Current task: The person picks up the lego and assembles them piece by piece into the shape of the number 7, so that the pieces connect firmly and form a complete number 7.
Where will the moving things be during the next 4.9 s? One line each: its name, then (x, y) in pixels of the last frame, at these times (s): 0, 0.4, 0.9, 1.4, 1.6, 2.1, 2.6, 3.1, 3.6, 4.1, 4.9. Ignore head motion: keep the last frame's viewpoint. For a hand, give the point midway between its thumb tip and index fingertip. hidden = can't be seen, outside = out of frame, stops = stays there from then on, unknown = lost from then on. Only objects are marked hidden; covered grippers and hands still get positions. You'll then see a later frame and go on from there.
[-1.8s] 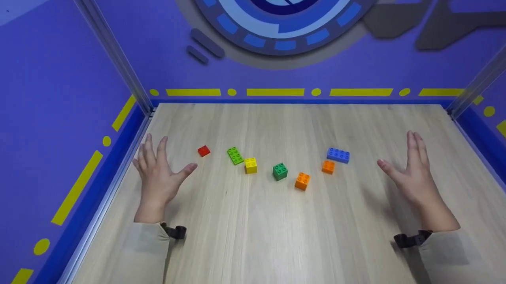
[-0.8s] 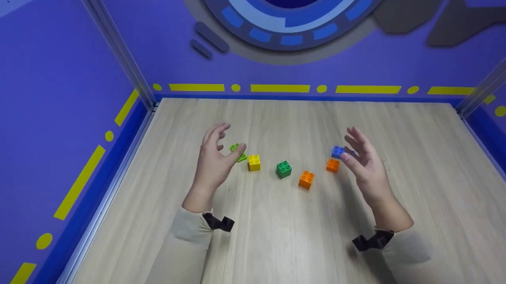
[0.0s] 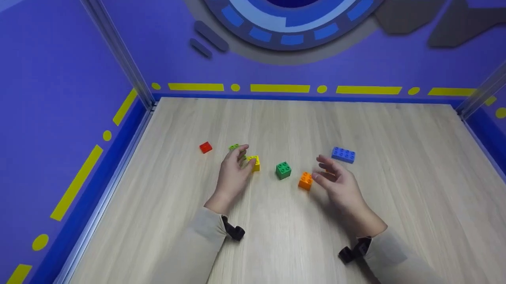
yellow square brick: (254, 163) (254, 163) (256, 163) (266, 162) (270, 164) (282, 172) (293, 183) (296, 192) stops
tall orange square brick: (305, 181) (305, 181) (305, 182) (301, 187) (300, 189) (298, 194) (296, 198) (296, 203) (297, 205) stops
left hand: (255, 155) (258, 160) (260, 162) (269, 160) (274, 163) (287, 172) (298, 184) (303, 194) (304, 197) stops
right hand: (318, 168) (313, 178) (310, 182) (306, 188) (305, 190) (301, 194) (299, 198) (297, 201) (297, 203) stops

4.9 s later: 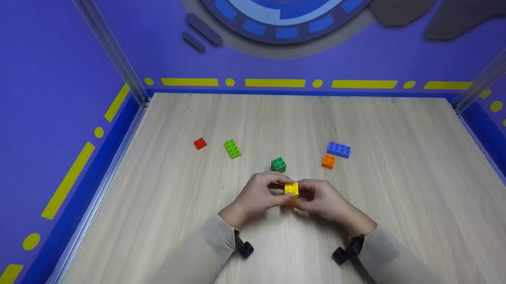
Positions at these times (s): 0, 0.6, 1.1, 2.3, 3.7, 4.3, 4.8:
dark green square brick: (278, 165) (278, 165) (278, 165) (278, 165) (279, 166) (283, 163) (293, 166)
right hand: (291, 201) (291, 201) (291, 201) (297, 183) (284, 169) (287, 165) (300, 169)

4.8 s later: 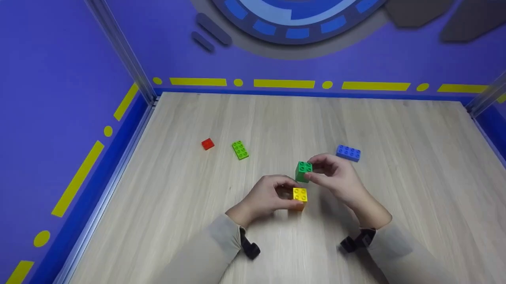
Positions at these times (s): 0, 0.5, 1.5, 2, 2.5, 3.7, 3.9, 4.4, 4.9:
dark green square brick: (304, 171) (303, 183) (302, 188) stops
right hand: (309, 172) (309, 185) (304, 191) stops

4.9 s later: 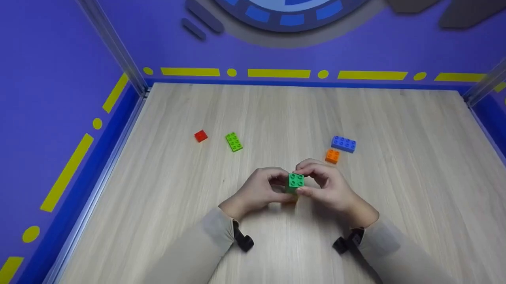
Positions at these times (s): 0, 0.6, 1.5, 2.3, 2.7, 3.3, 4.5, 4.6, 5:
lime green 2x4 plate: (234, 142) (234, 142) (234, 142) (234, 142) (236, 142) (245, 144) (281, 156) (283, 159) (289, 168)
left hand: (299, 193) (299, 194) (281, 184) (231, 138) (236, 140) (243, 147) (277, 163) (279, 165) (284, 176)

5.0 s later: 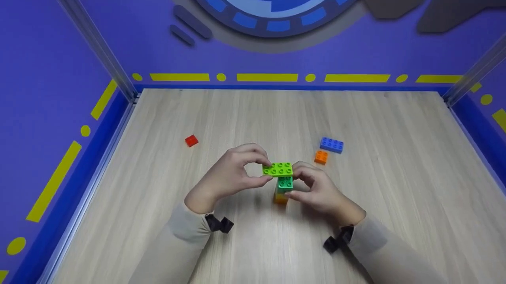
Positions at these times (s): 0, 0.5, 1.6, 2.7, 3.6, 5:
lime green 2x4 plate: (277, 170) (278, 177) stops
left hand: (274, 178) (278, 182) (278, 185) (278, 187) (220, 138) (201, 140)

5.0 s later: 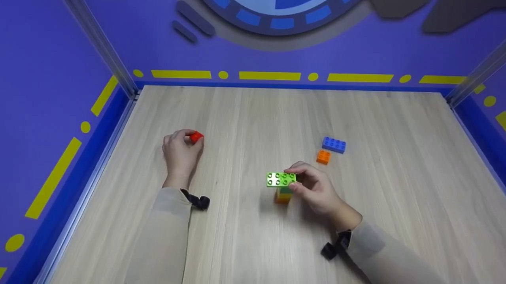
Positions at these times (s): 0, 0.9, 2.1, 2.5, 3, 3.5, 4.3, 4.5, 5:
small red square plate: (196, 137) (233, 146) (257, 170) (259, 177) stops
left hand: (202, 138) (243, 148) (265, 176) (268, 184) stops
right hand: (290, 183) (290, 182) (290, 181) (290, 182) (290, 181) (289, 181) (315, 157) (330, 147) (347, 145)

